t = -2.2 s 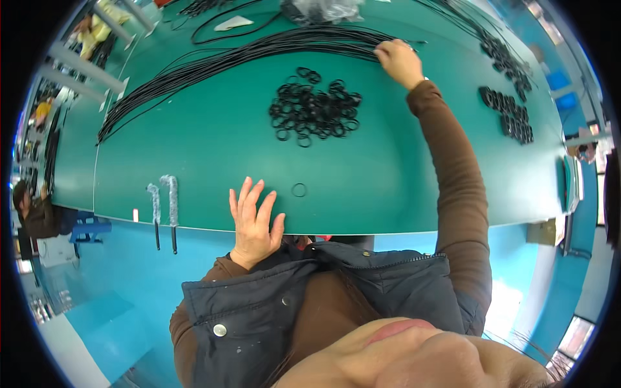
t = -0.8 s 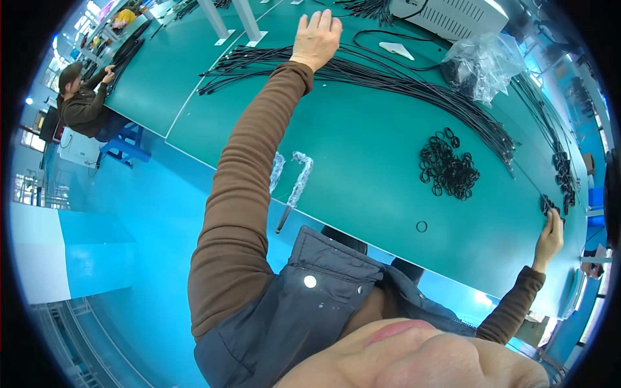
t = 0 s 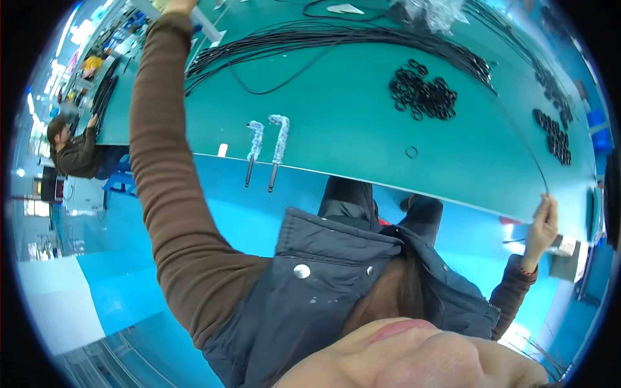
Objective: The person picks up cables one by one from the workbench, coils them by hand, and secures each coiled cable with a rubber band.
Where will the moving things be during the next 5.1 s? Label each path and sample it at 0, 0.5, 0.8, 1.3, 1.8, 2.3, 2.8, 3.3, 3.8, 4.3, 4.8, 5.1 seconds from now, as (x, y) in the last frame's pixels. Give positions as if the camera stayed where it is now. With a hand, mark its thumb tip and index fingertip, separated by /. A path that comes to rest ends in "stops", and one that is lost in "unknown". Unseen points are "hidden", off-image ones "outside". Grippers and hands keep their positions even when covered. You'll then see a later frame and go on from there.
black cable: (505, 109) (477, 152) (478, 148) (435, 216) (397, 207) (402, 193) (418, 216) (402, 199) (395, 181) (409, 213) (394, 187) (411, 206)
left hand: outside (377, 202)/(372, 193) (374, 217)/(367, 217) (427, 224)/(423, 242) (406, 150)/(422, 149) (406, 156)/(432, 165) (420, 225)/(431, 225) (409, 185)/(421, 175) (406, 164)/(424, 163) (417, 211)/(422, 220) (391, 157)/(407, 158) (414, 200)/(423, 193)
right hand: (545, 200)/(541, 197) (518, 246)/(516, 246) (505, 235)/(501, 235) (442, 213)/(445, 206) (401, 244)/(403, 239) (411, 217)/(406, 218) (440, 201)/(439, 195) (423, 239)/(422, 236) (416, 239)/(417, 232) (426, 212)/(430, 207) (415, 263)/(426, 261) (437, 192)/(440, 188)

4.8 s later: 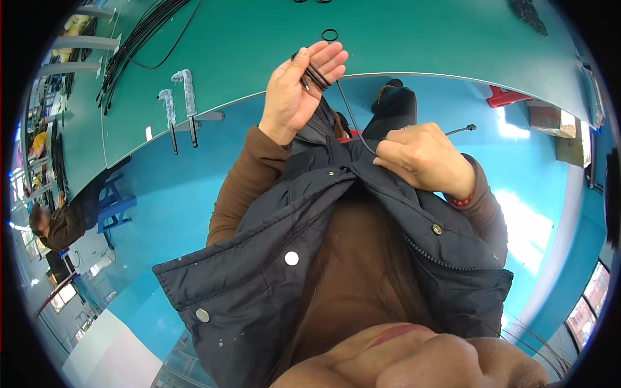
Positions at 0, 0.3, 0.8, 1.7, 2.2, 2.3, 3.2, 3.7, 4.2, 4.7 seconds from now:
black cable: (315, 78) (350, 92) (318, 79) (348, 81) (351, 85) (350, 86) (346, 82) stops
left hand: (301, 48)/(326, 43) (349, 83)/(364, 75) (309, 58)/(331, 51) (350, 87)/(364, 77) (358, 95)/(370, 94) (358, 95)/(369, 95) (357, 93)/(370, 78) (357, 94)/(369, 84) (350, 84)/(367, 77) (352, 85)/(363, 70)
right hand: (383, 161)/(397, 155) (374, 62)/(377, 57) (385, 117)/(382, 105) (376, 48)/(340, 58) (352, 66)/(329, 66) (345, 73)/(328, 69) (369, 52)/(346, 57) (365, 70)/(355, 63) (359, 82)/(349, 70) (358, 78)/(350, 63)

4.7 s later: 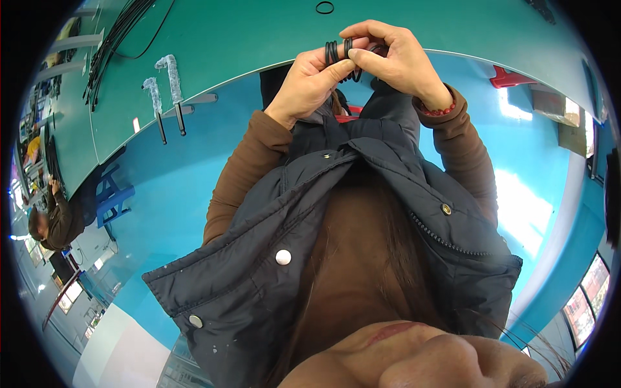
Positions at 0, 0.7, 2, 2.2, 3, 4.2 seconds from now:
left hand: (350, 61)/(362, 45) (349, 61)/(365, 48) (346, 57)/(359, 43) (347, 56)/(364, 56) (346, 60)/(360, 58) (344, 66)/(356, 57)
right hand: (356, 53)/(347, 37) (357, 54)/(347, 44) (353, 50)/(343, 41) (349, 44)/(338, 39) (338, 44)/(325, 44) (332, 45)/(322, 45)

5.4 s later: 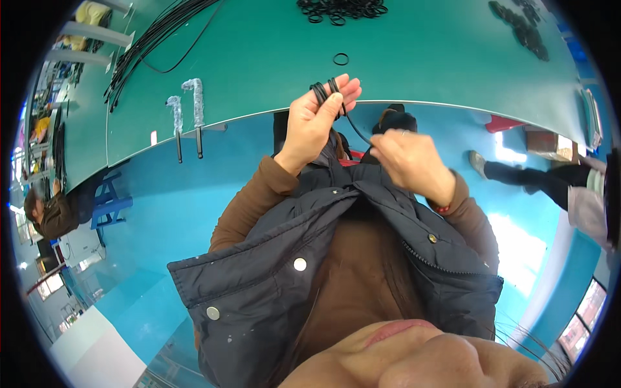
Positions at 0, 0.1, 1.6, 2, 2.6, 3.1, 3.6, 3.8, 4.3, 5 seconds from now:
black cable: (327, 95) (341, 101) (363, 97) (362, 99) (354, 111) (357, 111) (355, 108) (355, 109) (354, 111) (353, 115)
left hand: (334, 92)/(344, 77) (352, 106)/(361, 89) (339, 103)/(342, 82) (349, 113)/(354, 101) (359, 134)/(366, 135) (361, 133)/(365, 142) (360, 133)/(363, 139) (359, 134)/(360, 141) (357, 137)/(360, 141) (360, 131)/(365, 140)
right hand: (376, 154)/(381, 146) (382, 123)/(388, 119) (353, 87)/(350, 88) (348, 97)/(348, 85) (362, 111)/(338, 80) (364, 97)/(343, 77) (344, 107)/(333, 95) (342, 114)/(333, 101) (341, 116)/(334, 110) (364, 102)/(345, 86)

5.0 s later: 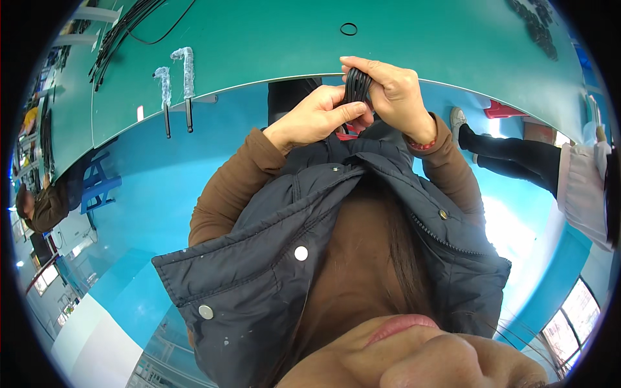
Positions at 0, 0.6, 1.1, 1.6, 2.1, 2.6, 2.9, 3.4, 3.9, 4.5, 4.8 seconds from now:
black cable: (356, 89) (353, 83) (306, 60) (318, 43) (325, 57) (340, 61) (327, 57) (349, 54) stops
black rubber band: (348, 29) (348, 29) (353, 29) (340, 60) (377, 39) (335, 73) (326, 62) (347, 60) stops
left hand: (363, 107)/(368, 117) (360, 106)/(363, 113) (311, 59)/(323, 68) (331, 54)/(330, 57) (334, 68)/(336, 78) (342, 83)/(344, 95) (333, 66)/(339, 84) (334, 62)/(349, 62) (330, 56)/(344, 53) (335, 60)/(348, 62) (347, 78)/(347, 74)
right hand: (369, 77)/(349, 58) (341, 81)/(328, 64) (353, 32)/(353, 20) (334, 70)/(339, 63) (379, 56)/(363, 24) (351, 78)/(333, 58) (376, 23)/(359, 17) (347, 41)/(336, 34) unknown

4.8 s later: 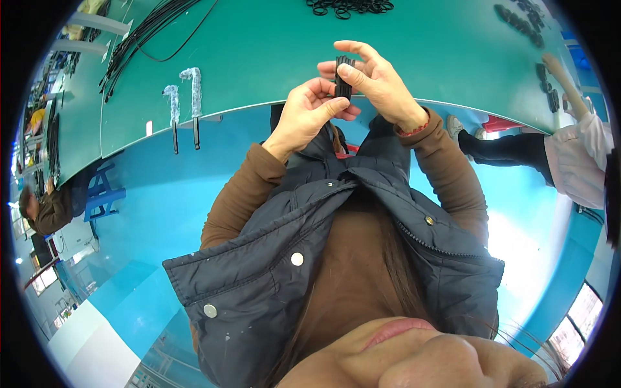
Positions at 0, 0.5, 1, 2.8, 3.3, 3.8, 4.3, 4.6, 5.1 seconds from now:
black cable: (343, 80) (446, 22) (527, 50) (523, 40) stops
black cable: (186, 43) (186, 43) (214, 11) outside outside outside (352, 36) (334, 51) (351, 114)
left hand: (344, 99)/(344, 95) (328, 63)/(330, 51) (210, 13)/(201, 16) outside outside (262, 72)/(314, 114) (210, 63)/(329, 59) (319, 80)/(377, 71) (338, 98)/(355, 93)
right hand: (342, 66)/(334, 58) (440, 24)/(446, 17) (525, 47)/(535, 55) unknown

